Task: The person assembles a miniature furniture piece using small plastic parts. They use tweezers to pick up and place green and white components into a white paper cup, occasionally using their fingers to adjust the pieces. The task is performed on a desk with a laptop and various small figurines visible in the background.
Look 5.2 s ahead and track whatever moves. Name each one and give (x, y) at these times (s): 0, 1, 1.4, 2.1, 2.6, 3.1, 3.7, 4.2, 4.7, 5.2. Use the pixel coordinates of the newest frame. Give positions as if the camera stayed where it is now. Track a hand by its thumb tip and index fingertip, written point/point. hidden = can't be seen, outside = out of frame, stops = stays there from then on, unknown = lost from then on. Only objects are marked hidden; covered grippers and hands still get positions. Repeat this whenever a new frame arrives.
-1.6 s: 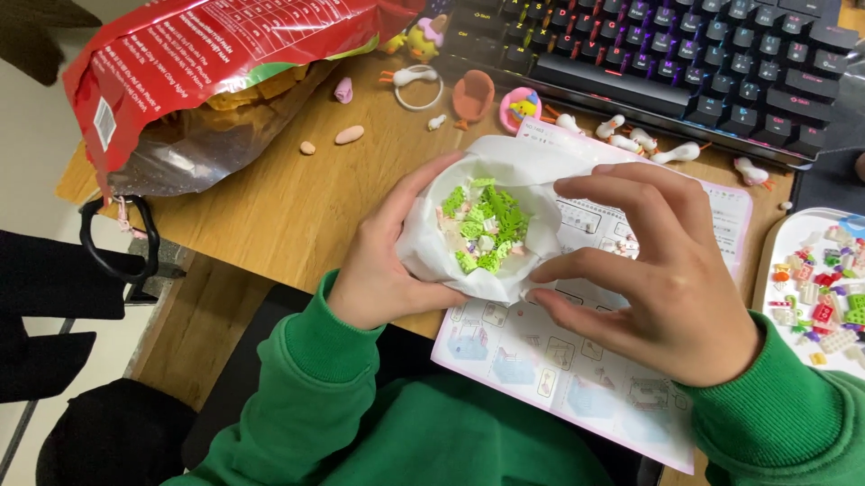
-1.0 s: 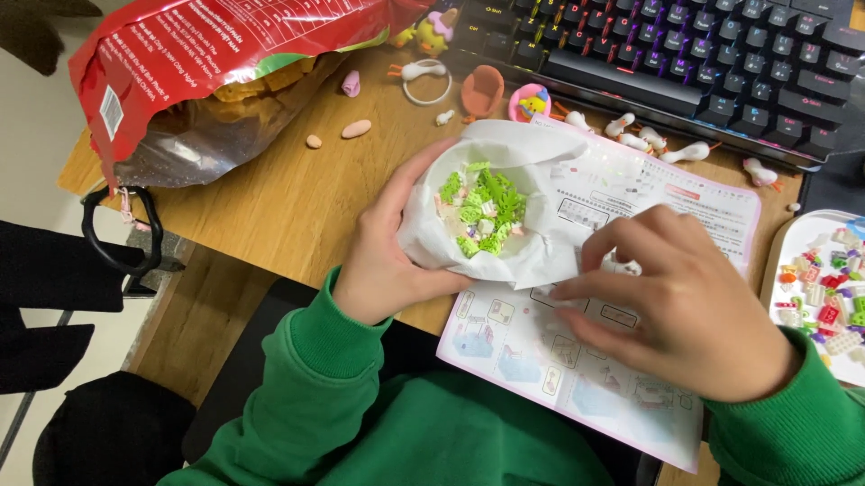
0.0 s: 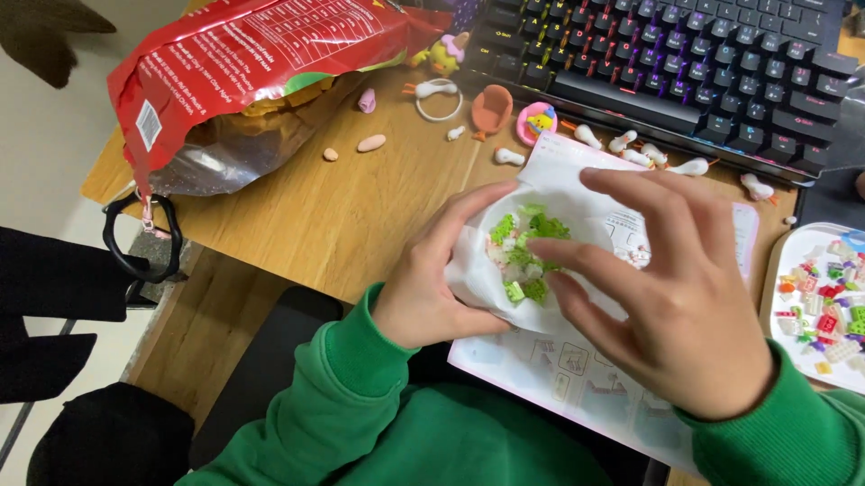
white paper-lined cup of small bricks: (530, 257) (527, 256) (532, 257) (427, 164) (426, 161) (428, 162) (429, 163) (430, 164) (462, 193) (557, 255)
left hand: (526, 317)/(510, 190) (516, 318)/(518, 198) (522, 320)/(511, 190) (441, 229)/(378, 120) (443, 227)/(371, 116) (445, 229)/(373, 118) (443, 228)/(374, 116) (445, 229)/(376, 116) (471, 259)/(414, 137) (548, 321)/(527, 187)
right hand: (553, 271)/(542, 244) (510, 261)/(522, 254) (538, 262)/(537, 245) (684, 271)/(700, 261) (681, 269)/(683, 252) (675, 279)/(688, 267) (680, 275)/(686, 265) (691, 268)/(683, 256) (685, 274)/(688, 252) (717, 269)/(708, 254)

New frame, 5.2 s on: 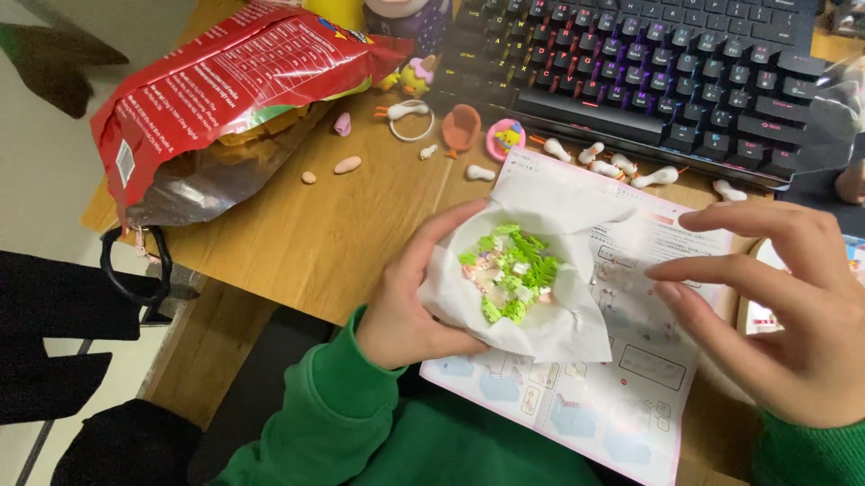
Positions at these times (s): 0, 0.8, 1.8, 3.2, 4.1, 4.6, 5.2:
white paper-lined cup of small bricks: (511, 274) (433, 217) (425, 173) (721, 253) (678, 213) (677, 217) (676, 210)
left hand: (506, 340)/(479, 208) (443, 280)/(398, 172) (427, 236)/(393, 121) (676, 314)/(726, 166) (640, 280)/(683, 137) (638, 282)/(684, 141) (643, 277)/(672, 131)
right hand: (671, 284)/(662, 269) outside outside outside (709, 235)/(686, 211) (721, 218)/(704, 198) (760, 229)/(722, 228)

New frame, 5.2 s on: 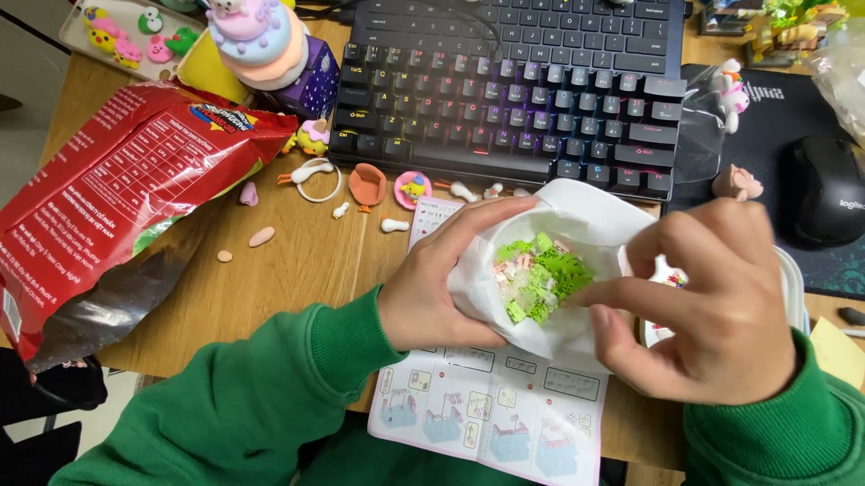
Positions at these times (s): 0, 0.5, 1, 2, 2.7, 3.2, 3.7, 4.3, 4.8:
right hand: (600, 301)/(578, 292) (616, 322)/(557, 306) (614, 302)/(545, 272) (628, 276)/(551, 248) (588, 267)/(571, 259) (557, 301)/(557, 282) (576, 289)/(542, 261) (635, 292)/(574, 296) (591, 282)/(553, 278)

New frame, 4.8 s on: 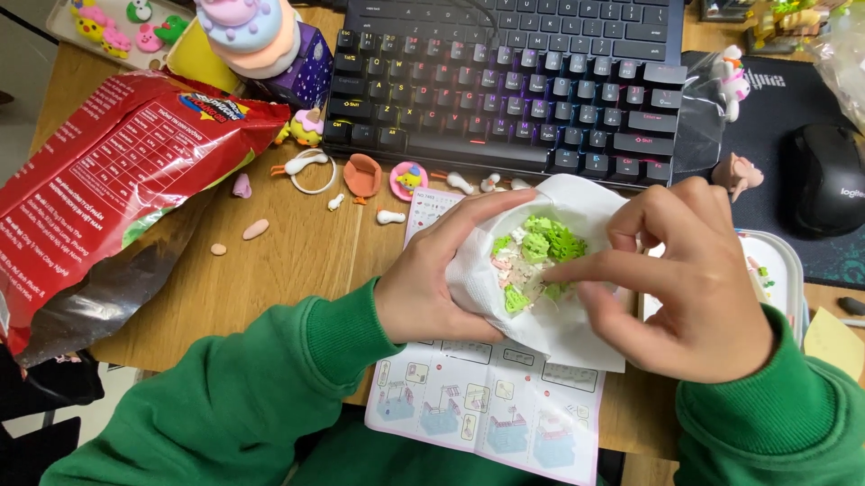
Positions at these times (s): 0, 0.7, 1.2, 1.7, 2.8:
white paper-lined cup of small bricks: (537, 266) (536, 265) (537, 266) (535, 266) (503, 209)
left hand: (520, 330)/(525, 195) (519, 330)/(525, 195) (521, 329)/(527, 197) (520, 330)/(525, 195) (508, 287)/(449, 154)
right hand: (589, 272)/(550, 268) (562, 290)/(549, 265) (568, 296)/(569, 298) (623, 285)/(554, 277) (563, 248)/(584, 171)

